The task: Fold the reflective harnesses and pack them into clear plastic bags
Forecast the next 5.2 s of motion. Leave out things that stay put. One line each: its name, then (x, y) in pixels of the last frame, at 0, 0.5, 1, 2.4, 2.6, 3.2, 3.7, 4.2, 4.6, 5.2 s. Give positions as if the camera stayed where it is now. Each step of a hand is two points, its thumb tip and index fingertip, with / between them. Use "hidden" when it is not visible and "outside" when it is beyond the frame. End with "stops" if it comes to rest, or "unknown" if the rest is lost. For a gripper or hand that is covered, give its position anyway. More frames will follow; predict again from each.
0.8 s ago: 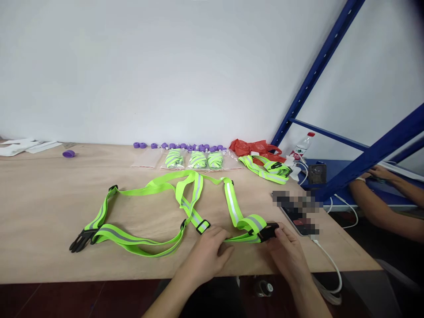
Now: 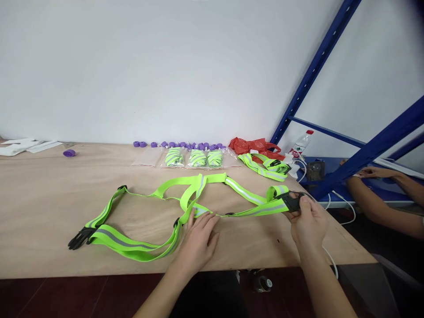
neon green reflective harness: (191, 208) (192, 202) (190, 204) (189, 179) (185, 167) (219, 140) (214, 139) (208, 134) (200, 109) (216, 128)
left hand: (214, 233)/(221, 218) (165, 215)/(165, 200) (162, 181)/(157, 195) (205, 133)/(199, 157) (209, 122)/(205, 138) outside/(238, 41) outside outside outside outside
right hand: (302, 194)/(296, 193) (277, 210)/(272, 209) (238, 210)/(238, 203) (203, 145)/(185, 130) (211, 157)/(204, 133) (213, 187)/(208, 178) (261, 151)/(257, 155) (236, 170)/(233, 174) (252, 202)/(249, 200) (241, 209)/(236, 206)

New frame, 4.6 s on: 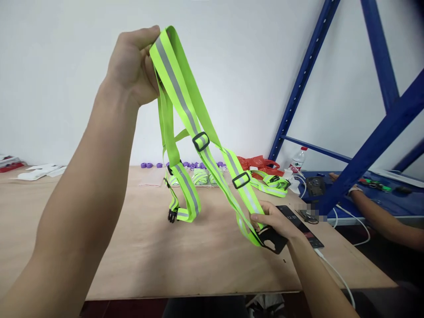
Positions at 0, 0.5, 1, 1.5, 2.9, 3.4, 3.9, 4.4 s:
neon green reflective harness: (200, 141) (213, 154) (220, 169) (230, 163) (278, 135) (218, 217) (214, 219) (211, 222)
left hand: (159, 32)/(167, 45) (198, 69)/(200, 79) (218, 116)/(222, 119) (240, 87)/(243, 96) (250, 18)/(255, 48) (198, 150)/(196, 151) (203, 172)/(201, 169) (219, 293)/(222, 267)
right hand: (250, 217)/(248, 216) (242, 226)/(238, 223) (250, 211)/(251, 207) (248, 222)/(247, 221) (253, 223)/(253, 218) (240, 249)/(241, 256) (222, 246)/(219, 240) (258, 257)/(253, 236)

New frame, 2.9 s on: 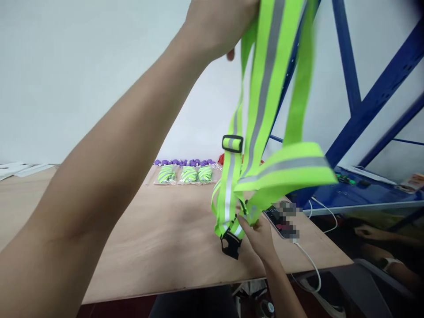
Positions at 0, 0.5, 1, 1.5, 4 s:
neon green reflective harness: (255, 133) (204, 214) (201, 215) (197, 218) (181, 211)
left hand: (228, 17)/(234, 47) (186, 148)/(183, 148) (191, 170)/(189, 167) (202, 286)/(206, 261) unknown
right hand: (237, 217)/(237, 212) (225, 242)/(225, 250) (208, 241)/(206, 236) (241, 249)/(237, 229) (218, 241)/(215, 231)

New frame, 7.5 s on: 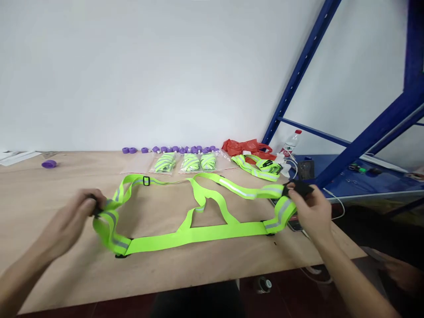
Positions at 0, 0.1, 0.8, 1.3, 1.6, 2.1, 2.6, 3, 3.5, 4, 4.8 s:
neon green reflective harness: (197, 210) (197, 210) (196, 211) (194, 211) (197, 211) (199, 208) (197, 201) (196, 209) (195, 212) (194, 214) (193, 211)
left hand: (92, 193)/(101, 197) (124, 216)/(129, 209) (149, 239)/(139, 241) (137, 246)/(129, 227) (132, 249)/(133, 232) (145, 251)/(147, 233) (144, 254)/(147, 236) (132, 264)/(137, 242) (171, 255)/(178, 237) (176, 251)/(180, 237) (168, 260)/(175, 245)
right hand: (288, 189)/(289, 186) (273, 201)/(275, 197) (246, 234)/(248, 222) (245, 227)/(248, 223) (220, 231)/(221, 229) (155, 253)/(150, 236) (176, 239)/(178, 214) (183, 247)/(180, 230) (207, 243)/(203, 240) (242, 235)/(238, 220) (181, 177)/(181, 181)

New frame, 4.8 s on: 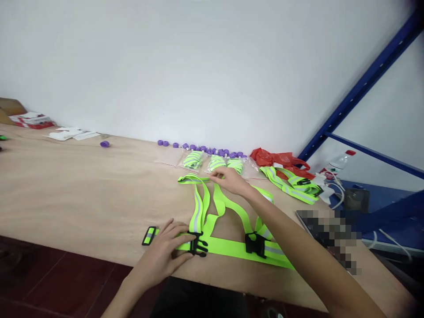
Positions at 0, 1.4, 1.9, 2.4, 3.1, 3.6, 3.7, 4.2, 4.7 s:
neon green reflective harness: (219, 212) (213, 213) (214, 213) (213, 214) (209, 228) (212, 219) stops
right hand: (211, 177)/(210, 181) (203, 160)/(202, 163) (199, 159)/(200, 156) (202, 165)/(201, 159) (199, 217)/(194, 212) (199, 197)/(200, 192) (200, 194)/(200, 189) (204, 176)/(203, 173) (202, 168)/(203, 165)

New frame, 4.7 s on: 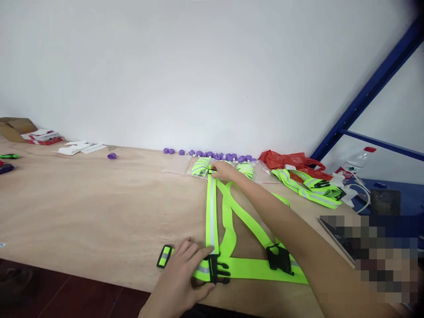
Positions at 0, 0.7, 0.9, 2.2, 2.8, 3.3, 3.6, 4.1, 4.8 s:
neon green reflective harness: (228, 230) (229, 231) (230, 231) (241, 234) (244, 236) (245, 236) (241, 237) (246, 226) (245, 243)
left hand: (209, 282)/(217, 251) (207, 273)/(214, 251) (209, 274)/(216, 256) (232, 273)/(235, 256) (241, 274)/(241, 249) (208, 273)/(204, 234) (185, 268)/(188, 242) (190, 249)/(190, 229) (181, 280)/(187, 250)
right hand: (212, 175)/(213, 173) (268, 212)/(266, 208) (301, 262)/(295, 241) (280, 279)/(275, 251) (272, 280)/(269, 249) (319, 283)/(311, 250) (334, 293)/(312, 258) (355, 266)/(330, 245) (344, 317)/(317, 285)

